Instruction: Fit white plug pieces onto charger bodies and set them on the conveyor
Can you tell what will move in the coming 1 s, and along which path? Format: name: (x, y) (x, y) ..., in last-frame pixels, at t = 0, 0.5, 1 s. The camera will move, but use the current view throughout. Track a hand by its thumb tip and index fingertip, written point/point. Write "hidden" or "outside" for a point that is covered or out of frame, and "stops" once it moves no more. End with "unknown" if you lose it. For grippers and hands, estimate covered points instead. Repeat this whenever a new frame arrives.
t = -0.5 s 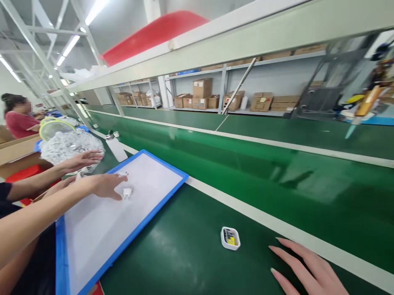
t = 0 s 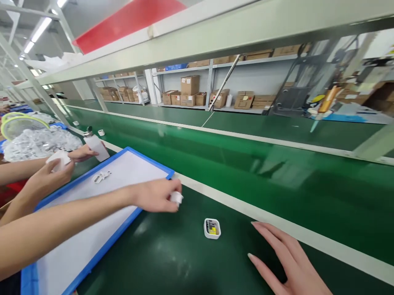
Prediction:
white charger body with circuit board: (212, 229) (212, 229) (296, 259)
white two-pin plug piece: (177, 197) (262, 267) (327, 245)
left hand: (174, 207)/(176, 197) (260, 277)/(253, 246) (319, 289)/(313, 266)
right hand: (256, 259)/(251, 226) (277, 271)/(258, 260) (330, 249)/(325, 249)

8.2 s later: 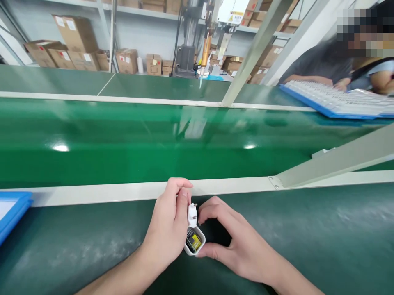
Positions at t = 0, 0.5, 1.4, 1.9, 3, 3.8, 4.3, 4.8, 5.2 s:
white charger body with circuit board: (194, 240) (190, 271) (190, 271) (190, 271) (190, 271) (214, 252) (207, 247) (204, 233) (198, 233)
white two-pin plug piece: (192, 215) (193, 217) (211, 224) (226, 231) (232, 199) (235, 216) (220, 228) (217, 223) (208, 232)
left hand: (185, 189)/(191, 193) (188, 189)/(194, 193) (191, 195)/(201, 198) (186, 198)/(198, 200) outside/(213, 255) (218, 269)/(198, 249) (217, 264)/(190, 250) (209, 246)/(191, 236) (206, 240)/(192, 233)
right hand: (194, 250)/(200, 229) (207, 227)/(197, 217) (209, 234)/(210, 223) (238, 236)/(220, 227) (238, 191)/(229, 197) (237, 213)/(233, 213) (221, 225)/(221, 225) (215, 224)/(216, 222) (205, 232)/(203, 231)

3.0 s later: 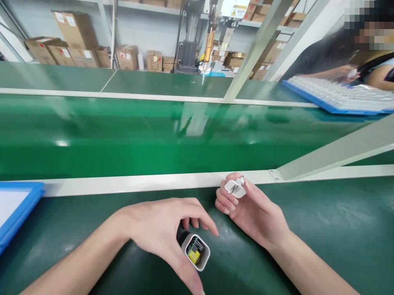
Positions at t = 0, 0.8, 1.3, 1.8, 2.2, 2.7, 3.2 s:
white charger body with circuit board: (196, 252) (218, 237) (211, 233) (208, 220) (203, 220) (203, 220) (200, 215)
white two-pin plug piece: (235, 188) (239, 202) (224, 214) (221, 210) (212, 218) (211, 217) (208, 214)
left hand: (206, 285)/(218, 238) (222, 252)/(202, 235) (220, 247)/(195, 236) (213, 232)/(195, 223) (210, 227)/(197, 221) (210, 227)/(198, 221) (209, 226)/(199, 218)
right hand: (241, 180)/(232, 186) (241, 199)/(237, 200) (225, 211)/(225, 211) (219, 211)/(220, 209) (209, 218)/(208, 217) (205, 219)/(209, 221) (208, 220)/(209, 213)

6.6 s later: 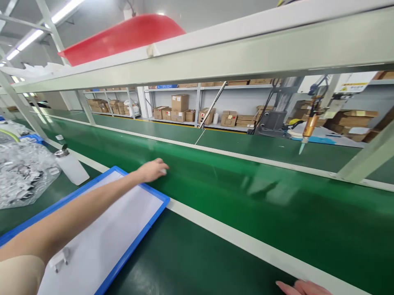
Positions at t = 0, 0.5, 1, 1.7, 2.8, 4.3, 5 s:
white two-pin plug piece: hidden (70, 233) (92, 219) outside outside outside outside
left hand: (167, 176)/(168, 171) outside/(207, 263) (99, 223)/(99, 218) outside outside outside outside

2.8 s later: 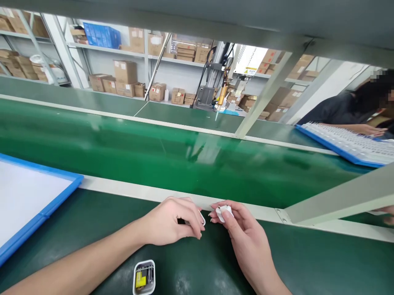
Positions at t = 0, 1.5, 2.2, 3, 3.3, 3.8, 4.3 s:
white charger body with circuit board: (201, 219) (193, 235) (194, 235) (193, 235) (195, 234) (203, 237) (201, 233)
white two-pin plug piece: (224, 213) (202, 232) (203, 232) (203, 234) (204, 234) (204, 219) (202, 216)
left hand: (205, 234)/(201, 245) (203, 254)/(208, 234) (204, 259)/(211, 235) (205, 262)/(209, 237) (205, 264)/(212, 227) (206, 239)/(203, 194) (205, 251)/(209, 203)
right hand: (221, 207)/(219, 206) (203, 240)/(199, 232) (203, 238)/(202, 234) (197, 238)/(204, 243) (196, 240)/(208, 245) (197, 249)/(198, 225) (200, 246)/(201, 227)

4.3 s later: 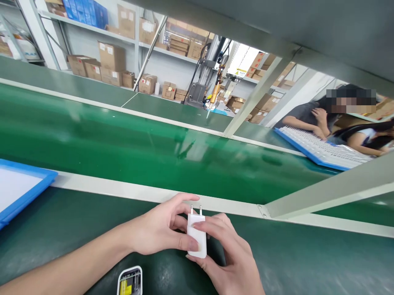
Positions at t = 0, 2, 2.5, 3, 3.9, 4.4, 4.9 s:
white charger body with circuit board: (196, 238) (191, 197) stops
white two-pin plug piece: (196, 218) (248, 179) stops
white charger body with circuit board: hidden outside outside (34, 127) (200, 240) (195, 234) (193, 239)
white two-pin plug piece: hidden (181, 220) (185, 228) (188, 236) (210, 233) (206, 234) (202, 240)
left hand: (197, 251)/(200, 201) (192, 242)/(188, 213) (68, 144)/(70, 129) (90, 139)/(87, 131) (206, 259)/(194, 233) (206, 260)/(189, 234) (204, 260)/(189, 234)
right hand: (191, 246)/(193, 227) (189, 253)/(183, 228) unknown

